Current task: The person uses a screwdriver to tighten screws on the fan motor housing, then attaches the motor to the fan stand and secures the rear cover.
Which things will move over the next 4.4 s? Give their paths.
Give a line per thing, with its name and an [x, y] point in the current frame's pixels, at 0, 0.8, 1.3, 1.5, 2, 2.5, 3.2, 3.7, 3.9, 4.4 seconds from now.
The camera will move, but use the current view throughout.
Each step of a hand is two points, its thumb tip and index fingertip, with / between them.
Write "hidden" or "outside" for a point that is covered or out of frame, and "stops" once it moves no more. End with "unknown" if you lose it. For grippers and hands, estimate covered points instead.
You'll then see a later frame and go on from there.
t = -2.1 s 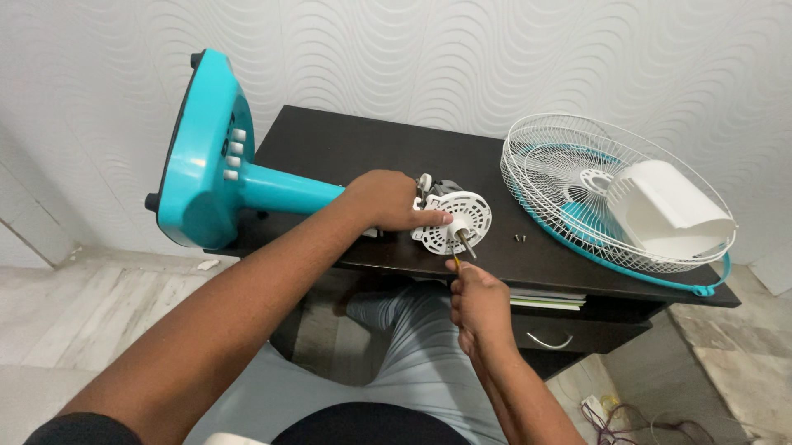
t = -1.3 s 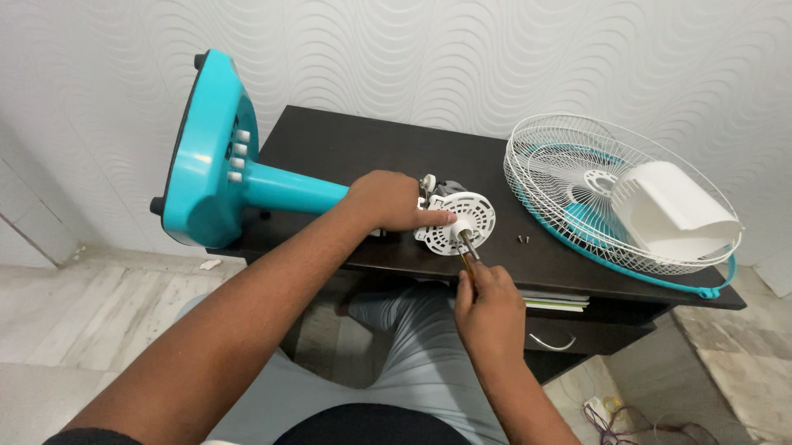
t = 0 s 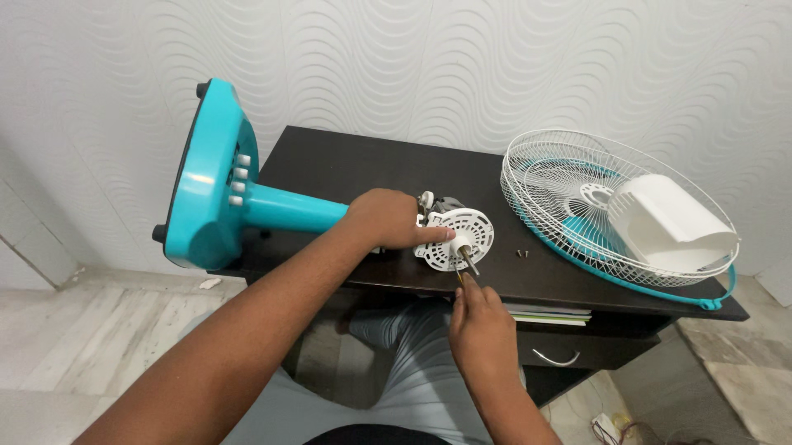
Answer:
yellow-handled screwdriver: [460, 277] [459, 275] [458, 277] [459, 278] [534, 285] [533, 258] [530, 258] [536, 256] [543, 264] [483, 249]
teal table fan body with motor: [282, 210] [282, 212] [280, 212] [278, 210] [287, 199] [285, 190] stops
left hand: [450, 239]/[399, 233] [451, 242]/[398, 233] [449, 244]/[394, 233] [448, 243]/[395, 234] [443, 248]/[390, 234] [441, 226]/[389, 233] stops
right hand: [458, 292]/[464, 275] [459, 293]/[469, 280] [462, 281]/[460, 277] [462, 282]/[455, 282] [522, 276]/[537, 297] [530, 264]/[535, 251] [524, 264]/[529, 252] [526, 261]/[540, 265] [531, 260]/[540, 264] [471, 252]/[474, 243]

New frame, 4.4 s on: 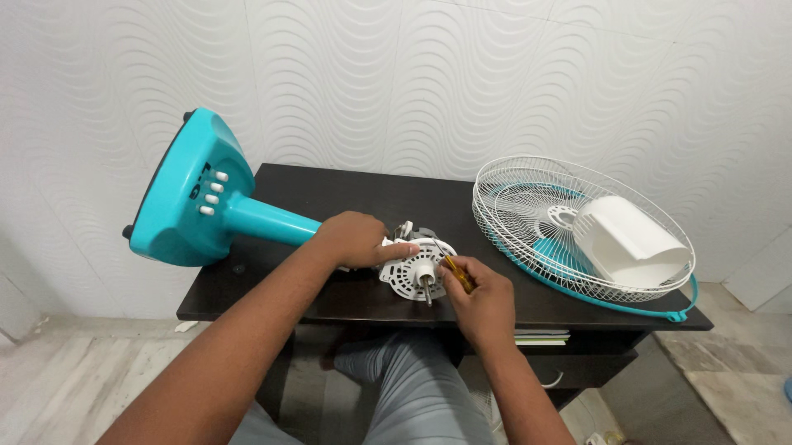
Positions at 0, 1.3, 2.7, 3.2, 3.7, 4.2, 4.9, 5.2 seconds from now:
yellow-handled screwdriver: [454, 268] [445, 257] [452, 256] [460, 288] [467, 286] [465, 285] [454, 279] [459, 277]
right hand: [442, 272]/[446, 263] [435, 264]/[442, 258] [434, 261]/[454, 260] [453, 288]/[461, 277] [460, 292]/[465, 276] [458, 290]/[464, 273] [452, 277]/[461, 261] [460, 287]/[468, 281]

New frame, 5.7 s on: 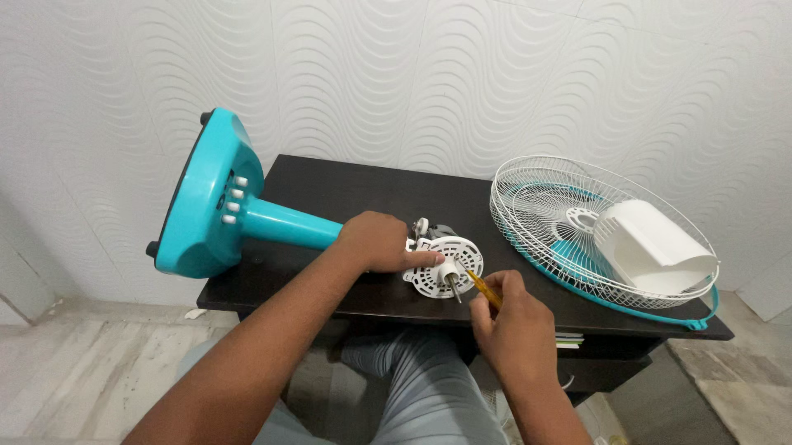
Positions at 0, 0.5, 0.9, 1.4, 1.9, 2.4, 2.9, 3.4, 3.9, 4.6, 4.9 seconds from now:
right hand: [481, 299]/[494, 290] [496, 277]/[497, 298] [484, 293]/[494, 280] [481, 296]/[497, 284] [476, 296]/[496, 285] [480, 290]/[501, 279] [479, 290]/[494, 298] [495, 286]/[501, 286] [486, 288]/[499, 291] stops

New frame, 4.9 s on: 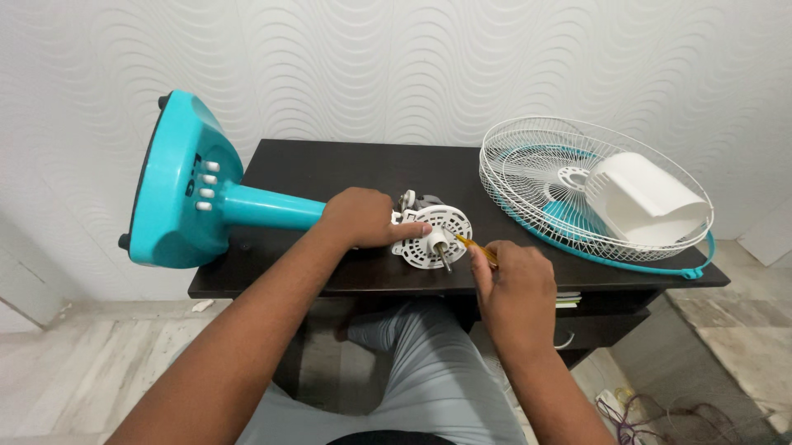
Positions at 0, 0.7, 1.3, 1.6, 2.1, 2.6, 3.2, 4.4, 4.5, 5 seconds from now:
yellow-handled screwdriver: [473, 246] [471, 252] [467, 247] [472, 252] [463, 250] [465, 245] [463, 241] [453, 242] [453, 241] [466, 245]
right hand: [471, 254]/[486, 253] [464, 257]/[481, 258] [472, 253]/[490, 270] [477, 269]/[492, 253] [458, 251]/[470, 253] [473, 251]/[486, 266] [470, 243]/[482, 244] [465, 274]/[464, 245] [456, 260]/[463, 261] [461, 249]/[475, 237]

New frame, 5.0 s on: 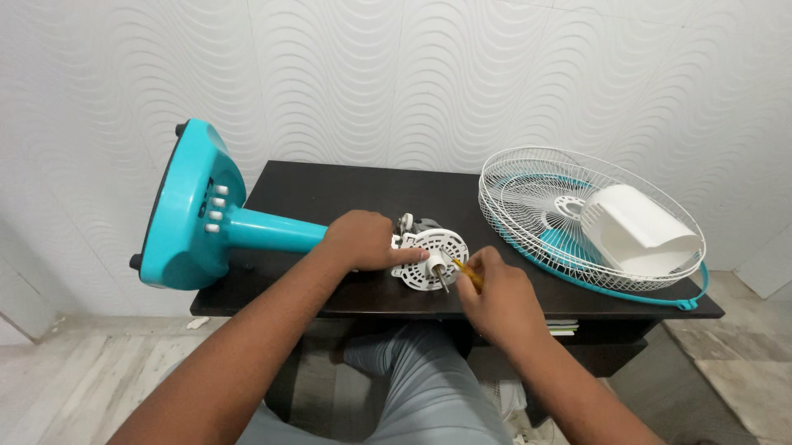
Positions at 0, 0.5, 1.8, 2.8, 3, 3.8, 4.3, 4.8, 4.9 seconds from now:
yellow-handled screwdriver: [465, 269] [459, 261] [453, 259] [493, 257] [547, 287] [510, 260] stops
left hand: [425, 259]/[372, 253] [425, 259]/[373, 251] [413, 286]/[379, 249] [414, 280]/[370, 252] [412, 279]/[366, 250] [407, 278]/[374, 254] [414, 267]/[374, 250] [399, 265]/[393, 238] [399, 260]/[391, 242]
right hand: [461, 273]/[474, 262] [463, 264]/[460, 265] [460, 258]/[457, 263] [501, 265]/[483, 271] [531, 264]/[532, 288] [501, 268]/[507, 270] stops

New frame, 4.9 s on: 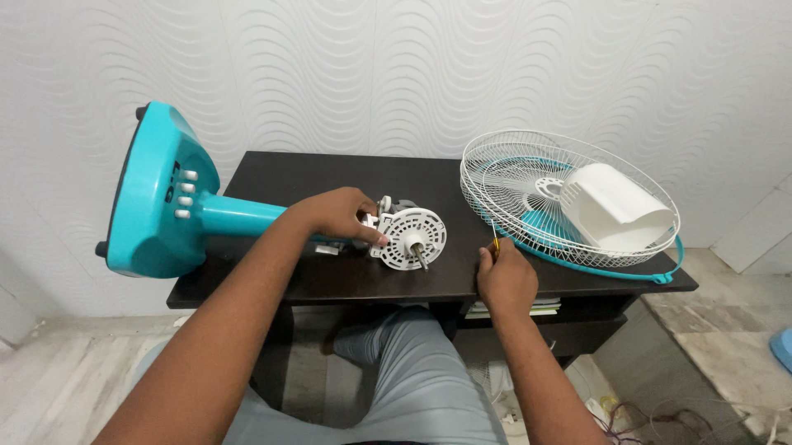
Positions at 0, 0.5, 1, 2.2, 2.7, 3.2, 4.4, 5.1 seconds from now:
yellow-handled screwdriver: [496, 244] [499, 243] [500, 248] [424, 241] stops
left hand: [381, 247]/[373, 230] [384, 232]/[377, 226] [387, 226]/[381, 224] stops
right hand: [483, 251]/[493, 256] [484, 252]/[494, 256] [483, 255]/[491, 254] [397, 246]/[404, 238] [396, 246]/[404, 238] [395, 249]/[402, 242] [395, 245]/[402, 238] [394, 243]/[406, 237]

